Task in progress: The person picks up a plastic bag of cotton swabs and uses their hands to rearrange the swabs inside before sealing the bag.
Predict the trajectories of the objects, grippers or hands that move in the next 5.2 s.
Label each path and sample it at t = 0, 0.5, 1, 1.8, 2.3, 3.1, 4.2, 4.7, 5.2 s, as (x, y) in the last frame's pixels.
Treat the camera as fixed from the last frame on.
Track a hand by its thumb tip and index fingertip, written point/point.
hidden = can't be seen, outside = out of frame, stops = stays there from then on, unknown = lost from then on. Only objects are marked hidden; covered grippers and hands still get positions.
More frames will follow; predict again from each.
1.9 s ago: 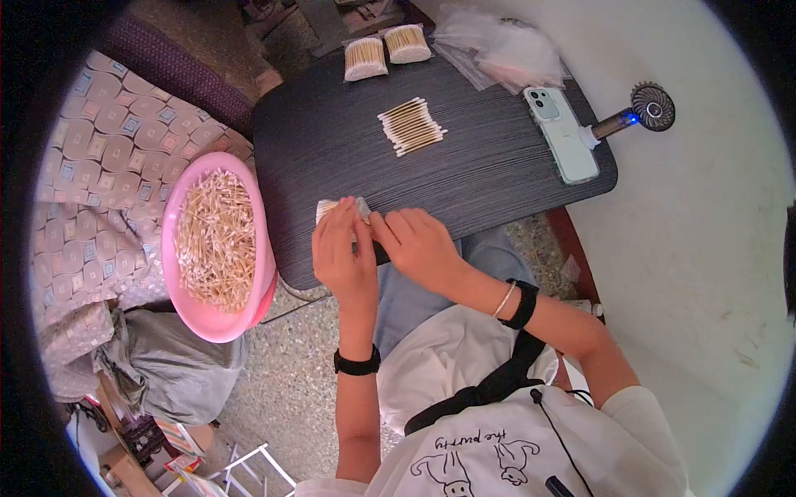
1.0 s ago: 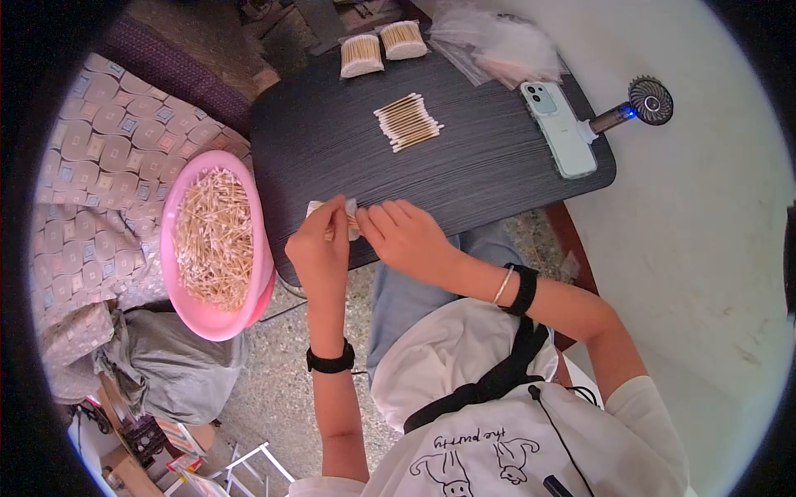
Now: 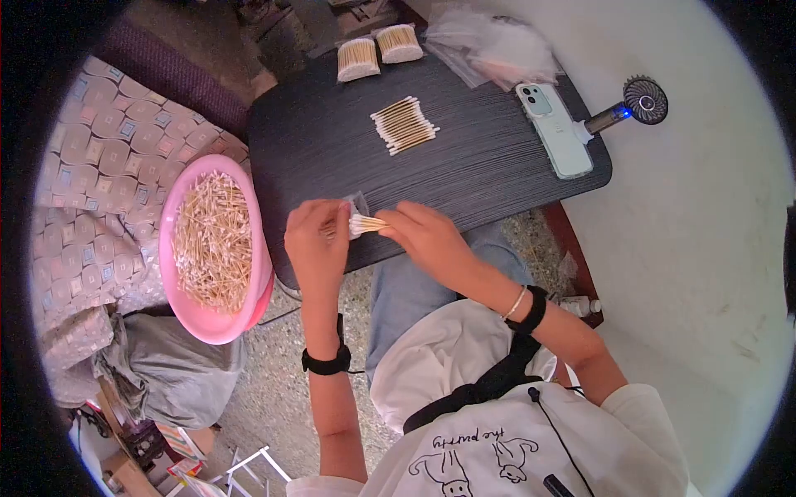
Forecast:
small bunch of cotton swabs: (368, 224) (351, 216) (349, 211) (351, 215) (357, 221) (353, 219) (345, 222) hidden hidden
left hand: (339, 206)/(337, 203) (329, 210)/(327, 208) (326, 210)/(324, 205) (321, 211)/(314, 190) (334, 214)/(318, 190) (333, 210)/(321, 188) (315, 210)/(303, 188) (319, 210)/(305, 190) (320, 208)/(310, 192)
right hand: (385, 236)/(385, 218) (368, 219)/(361, 210) (362, 219)/(361, 207) (361, 235)/(364, 226) (366, 227)/(365, 214) (360, 216)/(361, 210) (358, 213)/(358, 208) (361, 219)/(358, 218) (364, 226)/(367, 207)

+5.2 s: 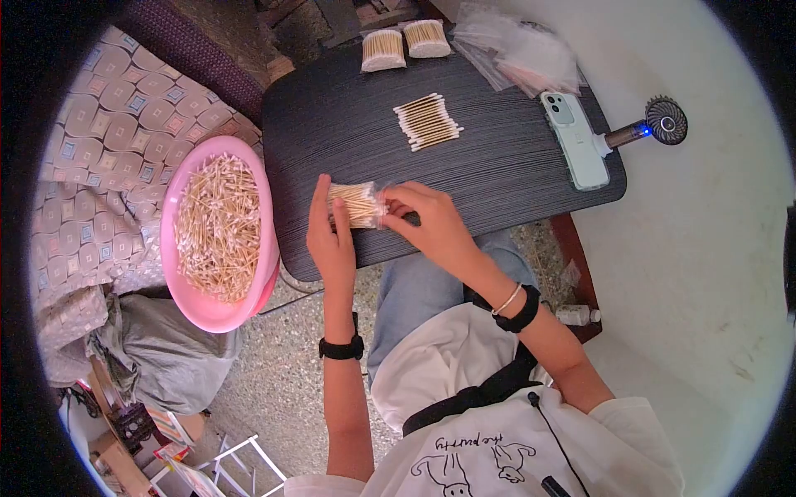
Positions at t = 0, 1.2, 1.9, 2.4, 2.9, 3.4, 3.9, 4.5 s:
clear plastic bag of cotton swabs: (354, 205) (357, 201) (360, 203) (362, 205) (368, 199) (370, 204) (368, 199) (360, 191)
left hand: (337, 199)/(326, 182) (340, 200)/(330, 176) (342, 200)/(332, 175) (340, 200)/(332, 174) (351, 214)/(332, 181) (356, 222)/(340, 191) (353, 217)/(334, 190) (355, 220)/(326, 197)
right hand: (383, 222)/(387, 202) (389, 208)/(390, 198) (382, 198)/(387, 196) (382, 203)/(380, 194) (396, 188)/(395, 185) (404, 194)/(401, 190) (404, 182)/(398, 172) (400, 190)/(395, 163)

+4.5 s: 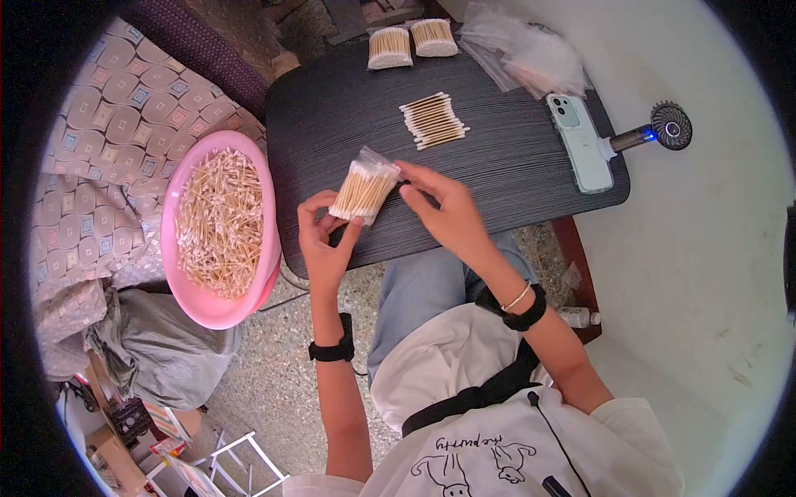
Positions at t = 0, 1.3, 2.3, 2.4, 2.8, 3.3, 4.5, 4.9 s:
clear plastic bag of cotton swabs: (364, 189) (393, 206) (397, 206) (396, 207) (382, 195) stops
left hand: (359, 218)/(330, 195) (418, 213)/(398, 181) (419, 217)/(398, 179) (417, 218)/(397, 178) (387, 195)/(370, 172) (391, 195)/(379, 174) (373, 190)/(367, 177) (390, 194)/(374, 182)
right hand: (405, 189)/(401, 161) (405, 199)/(392, 185) (396, 208)/(393, 187) (396, 209)/(393, 188) (406, 185)/(396, 155) (399, 198)/(395, 173) (402, 196)/(403, 174) (409, 196)/(412, 172)

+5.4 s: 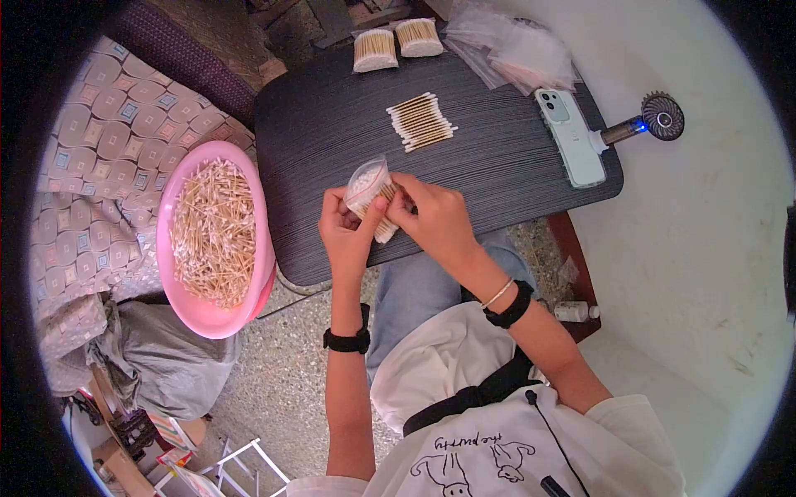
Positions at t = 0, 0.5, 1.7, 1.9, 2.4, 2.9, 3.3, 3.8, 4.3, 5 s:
clear plastic bag of cotton swabs: (374, 199) (371, 198) (358, 195) (355, 196) (361, 194) (371, 195) (373, 193) (377, 198) stops
left hand: (381, 199)/(360, 190) (372, 198)/(358, 188) (364, 195)/(353, 175) (355, 194)/(350, 175) (378, 200)/(354, 174) (373, 199)/(368, 171) (369, 186)/(375, 185) (360, 187)/(374, 185) (358, 183)/(373, 165) (352, 186)/(362, 180)
right hand: (396, 198)/(398, 180) (393, 193)/(399, 182) (378, 209)/(373, 174) (377, 223)/(371, 176) (381, 211)/(378, 164) (383, 193)/(384, 176) (379, 188)/(390, 185) (382, 179)/(397, 183) (383, 173)/(384, 170) (386, 188)/(387, 165)

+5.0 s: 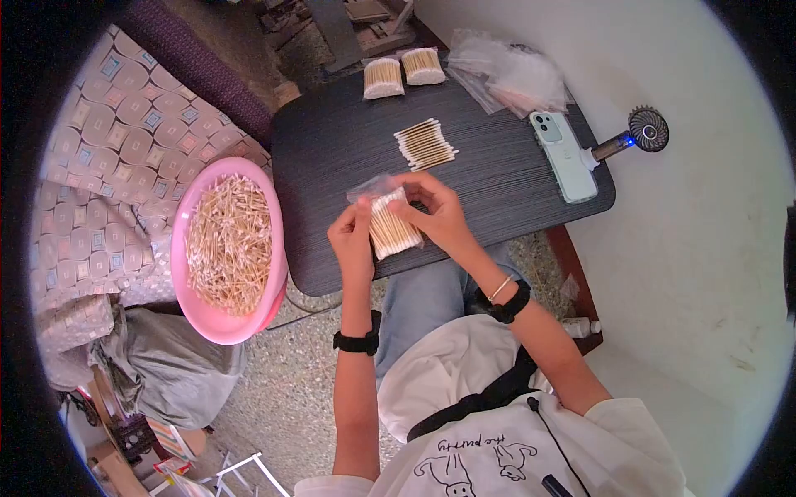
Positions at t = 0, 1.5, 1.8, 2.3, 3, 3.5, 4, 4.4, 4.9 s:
left hand: (362, 204)/(371, 199) (385, 207)/(385, 196) (381, 209)/(385, 205) (385, 210)/(363, 193) (370, 205)/(359, 194) (373, 206)/(366, 194) (372, 205)/(372, 197) (376, 210)/(374, 206) (380, 209)/(374, 202)
right hand: (394, 205)/(395, 184) (405, 193)/(399, 180) (403, 195)/(398, 183) (398, 205)/(399, 194) (398, 209)/(400, 193) (395, 211)/(388, 199) (399, 204)/(392, 189) (397, 209)/(393, 189) (391, 219)/(391, 204)

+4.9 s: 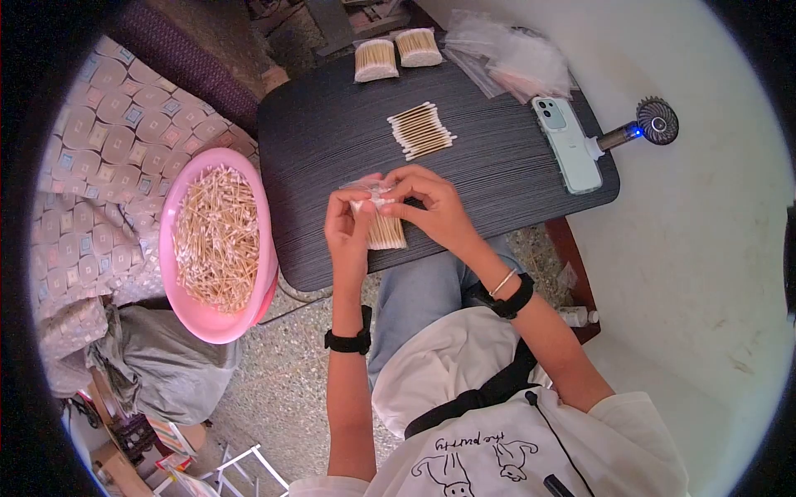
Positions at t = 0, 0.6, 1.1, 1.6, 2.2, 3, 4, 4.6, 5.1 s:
clear plastic bag of cotton swabs: (381, 217) (366, 210) (380, 218) (384, 196) (390, 207) (381, 205) (380, 199) (365, 206) (364, 198)
left hand: (372, 200)/(366, 193) (342, 196)/(345, 169) (373, 204)/(369, 169) (364, 198)/(353, 180) (371, 202)/(370, 191) (373, 198)/(371, 199) (354, 198)/(373, 178) (373, 209)/(345, 174) (355, 196)/(348, 180)
right hand: (384, 211)/(385, 194) (382, 215)/(377, 174) (381, 221)/(378, 191) (396, 191)/(395, 158) (390, 199)/(392, 184) (380, 205)/(389, 191) (387, 178)/(394, 172) (390, 181)/(380, 175) (378, 186)/(374, 173)

